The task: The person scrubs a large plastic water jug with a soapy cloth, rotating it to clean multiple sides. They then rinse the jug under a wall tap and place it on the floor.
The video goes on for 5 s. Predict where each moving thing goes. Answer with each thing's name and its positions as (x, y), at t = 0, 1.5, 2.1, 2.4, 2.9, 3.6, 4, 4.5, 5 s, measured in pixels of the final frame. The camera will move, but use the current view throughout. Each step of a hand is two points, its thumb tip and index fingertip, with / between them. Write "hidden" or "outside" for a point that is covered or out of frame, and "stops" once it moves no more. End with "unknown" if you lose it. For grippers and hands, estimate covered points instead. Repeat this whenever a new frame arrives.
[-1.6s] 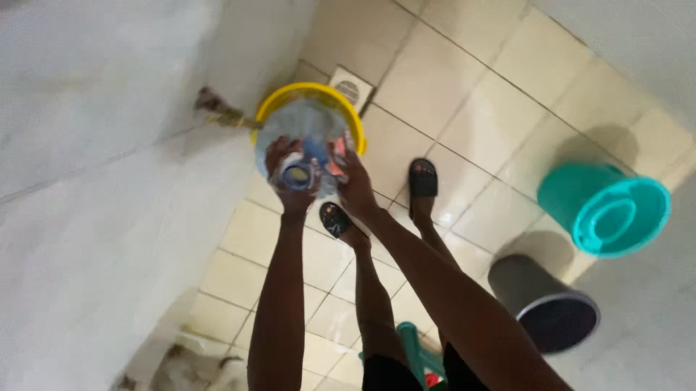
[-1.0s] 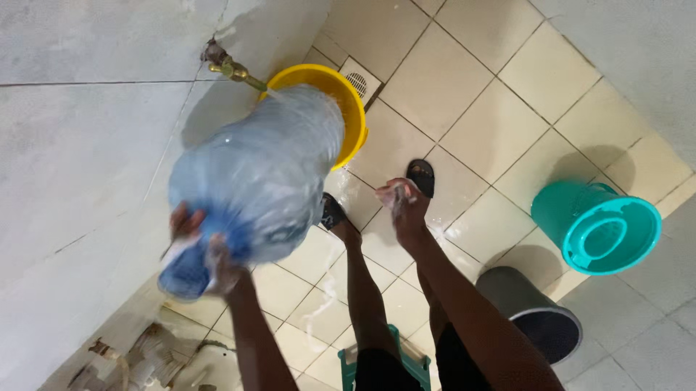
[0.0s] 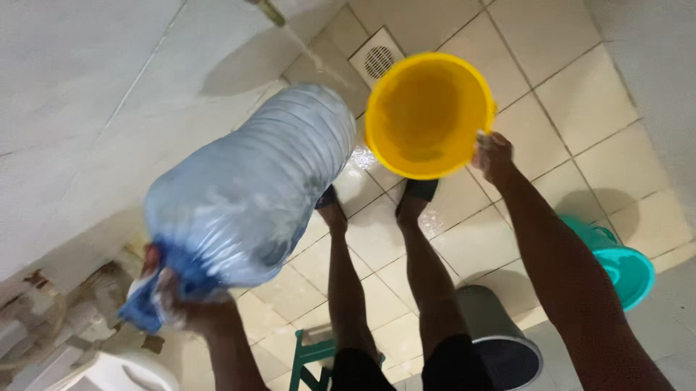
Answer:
large clear blue plastic water jug: (252, 195) (368, 139) (432, 161) (432, 161) (432, 161) (342, 211) (369, 198) (393, 240) (389, 261)
yellow plastic bucket: (428, 115) outside stops
pink scrubbing cloth: hidden (518, 222) outside outside hidden hidden hidden hidden hidden
left hand: (178, 291)/(166, 266) (373, 158)/(325, 154) outside outside (341, 346)/(338, 335) (393, 352)/(378, 340) (428, 316)/(397, 305) (398, 256)/(342, 258) (375, 274)/(338, 258)
right hand: (495, 116)/(495, 125) (555, 231)/(541, 218) (358, 355)/(345, 335) (369, 370)/(361, 360) (419, 350)/(405, 338) (359, 246)/(358, 222) (342, 197)/(343, 191) (357, 227)/(355, 195) (392, 249)/(374, 229)

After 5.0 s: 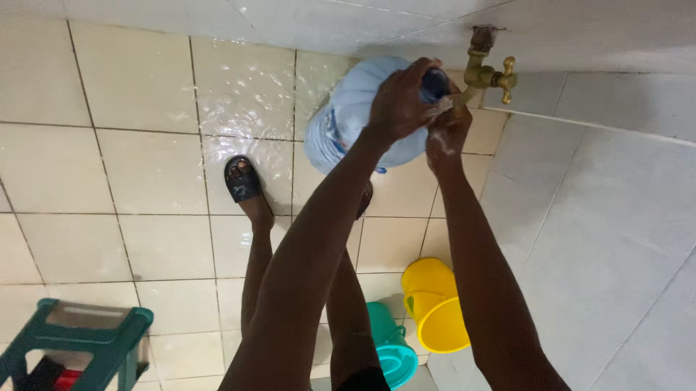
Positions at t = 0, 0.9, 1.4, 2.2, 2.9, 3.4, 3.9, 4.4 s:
large clear blue plastic water jug: (364, 115) (361, 102) (363, 82) (348, 130) (366, 161) (384, 134) (388, 149) (377, 159)
left hand: (453, 101)/(438, 65) (375, 86)/(351, 77) (289, 77)/(296, 78) (264, 198)/(285, 182) (368, 204)/(363, 184) (435, 223)/(455, 215) (436, 224)/(451, 200) (435, 165)/(423, 147)
right hand: (435, 105)/(441, 83) (382, 116)/(390, 90) (386, 97)/(408, 84) (343, 178)/(347, 149) (414, 169)/(391, 167) (465, 189)/(442, 183) (467, 216)/(454, 226) (422, 250)/(411, 251)

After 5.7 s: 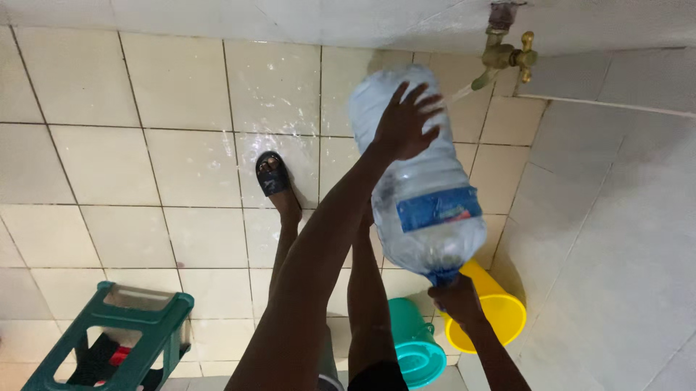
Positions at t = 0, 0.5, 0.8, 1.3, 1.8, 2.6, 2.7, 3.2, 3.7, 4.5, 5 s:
large clear blue plastic water jug: (419, 174) (436, 179) (449, 168) (428, 120) (424, 120) (426, 95) (427, 98) (437, 100) (433, 104) (439, 95) (425, 85)
brass tap handle: (526, 58) (526, 58) (526, 58) (526, 58) (526, 58) (532, 95) (524, 105) (533, 118) (517, 135) (476, 134) (476, 134)
left hand: (437, 128)/(437, 111) (394, 79)/(383, 71) (421, 149)/(405, 140) (409, 174)/(401, 148) (413, 161)/(399, 129) (467, 133)/(450, 103) (470, 141)/(454, 108) (457, 137)/(448, 102) (452, 141)/(444, 111) (458, 143)/(452, 106) (446, 130)/(433, 101)
right hand: (432, 290)/(439, 292) (429, 316)/(430, 310) (430, 278)/(425, 270) (455, 120)/(427, 127) (453, 135)/(439, 150) (532, 127)/(550, 94) (522, 119)/(516, 99) (527, 117)/(546, 85) (532, 115)/(515, 107) (509, 64)/(504, 63) (466, 96)/(465, 87)

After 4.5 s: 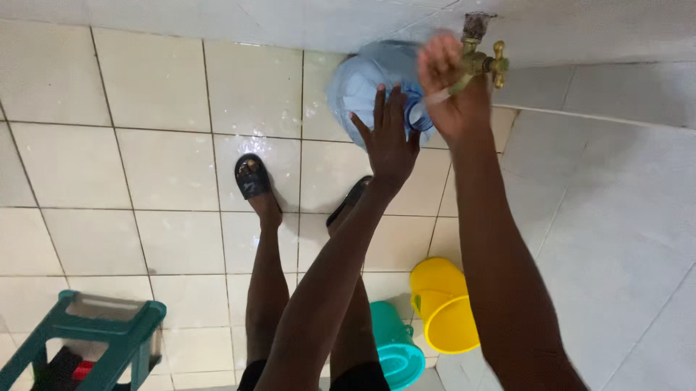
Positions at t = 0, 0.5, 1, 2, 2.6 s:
large clear blue plastic water jug: (381, 91) (366, 84) (357, 91) (396, 120) (396, 120)
left hand: (415, 126)/(403, 90) (402, 115)/(385, 87) (386, 122)/(362, 96) (296, 282)/(301, 267) outside
right hand: (452, 37)/(447, 37) (417, 76)/(414, 68) (384, 136)/(392, 108) (271, 302)/(251, 299) outside

